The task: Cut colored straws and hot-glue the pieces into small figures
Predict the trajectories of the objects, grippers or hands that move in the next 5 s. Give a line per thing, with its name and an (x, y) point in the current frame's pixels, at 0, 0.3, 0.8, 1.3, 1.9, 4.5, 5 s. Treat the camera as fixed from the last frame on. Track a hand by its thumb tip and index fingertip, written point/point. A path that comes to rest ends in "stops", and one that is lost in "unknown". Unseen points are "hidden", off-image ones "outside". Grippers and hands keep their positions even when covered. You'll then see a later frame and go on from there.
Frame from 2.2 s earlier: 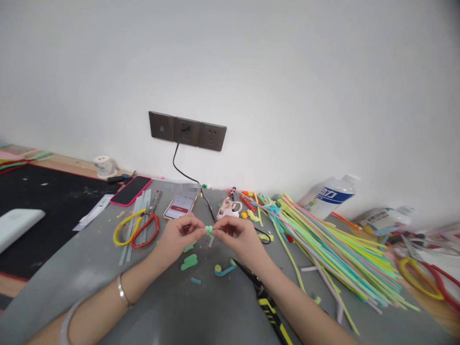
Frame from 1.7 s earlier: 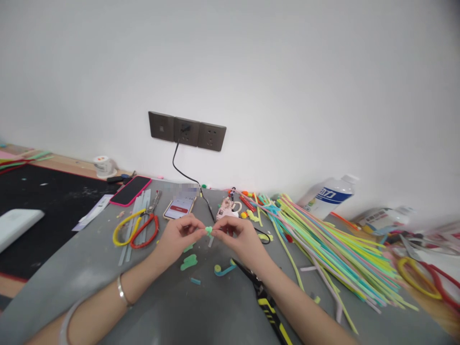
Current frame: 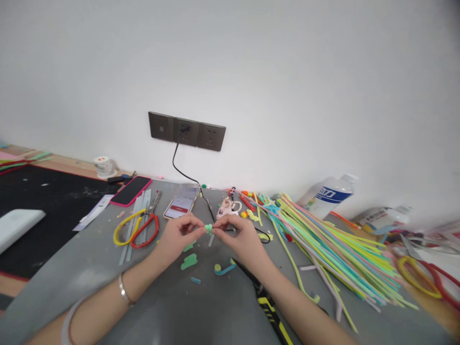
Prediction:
small folded green pipe-cleaner piece: (208, 228) (209, 229) (209, 254) (209, 256) stops
black and yellow pliers: (262, 292) (262, 292) (262, 292) (262, 292) (273, 295) hidden hidden
left hand: (205, 229)/(202, 232) (206, 228)/(202, 231) (210, 251)/(207, 254) (210, 255)/(207, 257) (211, 246)/(207, 250) (216, 252)/(213, 232) (214, 247)/(213, 229)
right hand: (213, 229)/(213, 230) (222, 218)/(226, 223) (240, 221)/(239, 229) (269, 318)/(278, 325) (274, 317)/(271, 314) unknown

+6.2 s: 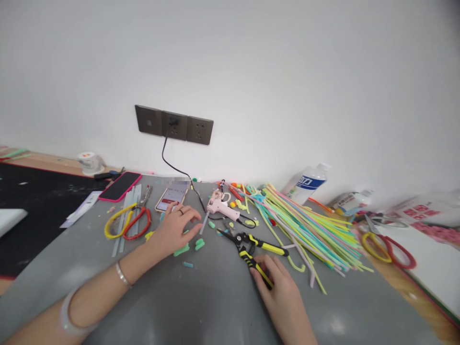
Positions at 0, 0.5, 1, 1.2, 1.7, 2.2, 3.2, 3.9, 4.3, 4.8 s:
small folded green pipe-cleaner piece: (199, 244) (199, 244) (200, 247) (200, 249) (206, 246) (209, 244) (211, 245) (213, 246) stops
left hand: (198, 223)/(199, 224) (199, 236)/(193, 240) (200, 242)/(197, 246) (199, 243)/(196, 248) (204, 239)/(200, 244) (205, 238)/(203, 242) (207, 239)/(206, 244) (207, 240)/(210, 246) (204, 230)/(201, 245) (203, 229)/(204, 241)
right hand: (254, 267)/(252, 265) (278, 267)/(276, 259) (286, 283)/(267, 270) (263, 283)/(243, 288) (221, 265)/(218, 266) (211, 244)/(213, 251) (212, 243)/(214, 252) (213, 243)/(217, 252) stops

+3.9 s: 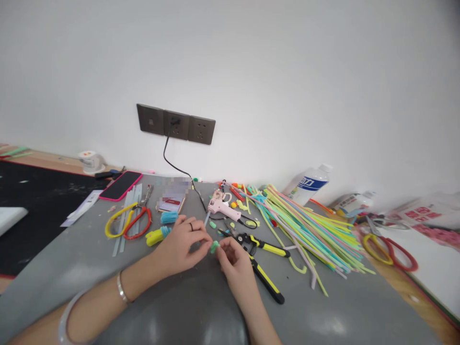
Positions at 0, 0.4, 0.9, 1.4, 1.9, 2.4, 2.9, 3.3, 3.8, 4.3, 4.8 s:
left hand: (208, 240)/(211, 247) (205, 231)/(202, 246) (205, 229)/(205, 241) (205, 231)/(206, 241) (204, 231)/(206, 240) (205, 234)/(207, 240) (203, 228)/(203, 239) (199, 230)/(204, 232) (206, 232)/(201, 237) (204, 222)/(194, 238) (208, 242)/(212, 239)

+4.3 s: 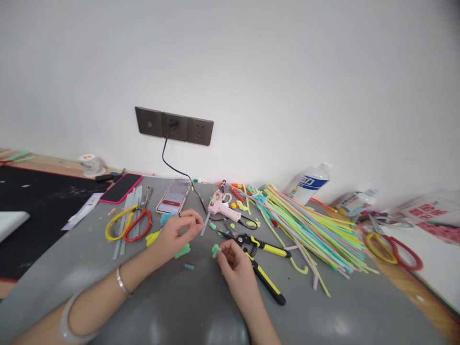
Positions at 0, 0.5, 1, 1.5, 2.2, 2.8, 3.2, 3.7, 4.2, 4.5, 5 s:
left hand: (202, 223)/(193, 240) (208, 243)/(211, 241) (209, 241)/(206, 252) (199, 220)/(192, 236) (207, 239)/(210, 238) (201, 241)/(206, 249) (211, 249)/(213, 253) stops

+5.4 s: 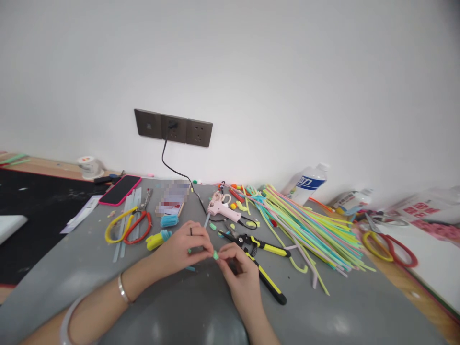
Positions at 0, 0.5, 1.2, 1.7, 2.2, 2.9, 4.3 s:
small folded green pipe-cleaner piece: (216, 255) (216, 254) (216, 254) (215, 253) (215, 255) (208, 246) (208, 259)
short yellow pipe cleaner: (252, 224) (252, 224) (252, 224) (252, 224) (252, 224) (252, 224) (265, 211)
left hand: (215, 251)/(212, 256) (213, 251)/(211, 255) (209, 251)/(210, 255) (208, 251)/(211, 255) (207, 248)/(209, 254) (200, 242)/(201, 247) (203, 235)/(204, 243)
right hand: (218, 256)/(219, 262) (218, 254)/(219, 260) (219, 254)/(219, 258) (218, 254)/(217, 259) (217, 255)/(218, 259) (225, 251)/(224, 256) (270, 211)/(270, 214)

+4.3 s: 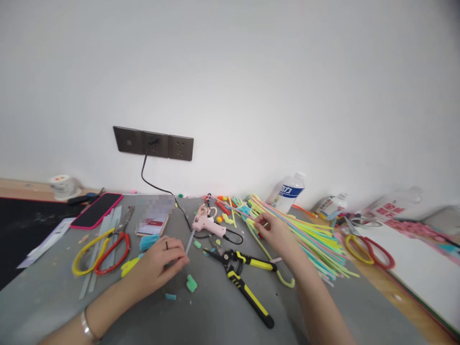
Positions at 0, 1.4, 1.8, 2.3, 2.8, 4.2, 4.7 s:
short yellow pipe cleaner: (252, 223) (188, 253) (190, 256) (192, 249) (193, 255) (106, 218) (181, 243)
scissors with red and yellow handles: (110, 242) (110, 242) (110, 242) (110, 242) (110, 242) (116, 238) (193, 273)
left hand: (185, 257)/(187, 265) (185, 253)/(182, 260) (188, 259)/(184, 269) (186, 254)/(179, 267) (190, 261)/(189, 267) (113, 242)/(104, 246) (175, 296)/(177, 279)
right hand: (255, 224)/(255, 227) (192, 245)/(202, 247) (194, 256)/(189, 261) (206, 228)/(209, 234) (201, 239)/(207, 241) (217, 251)/(215, 251) (187, 310)/(184, 288)

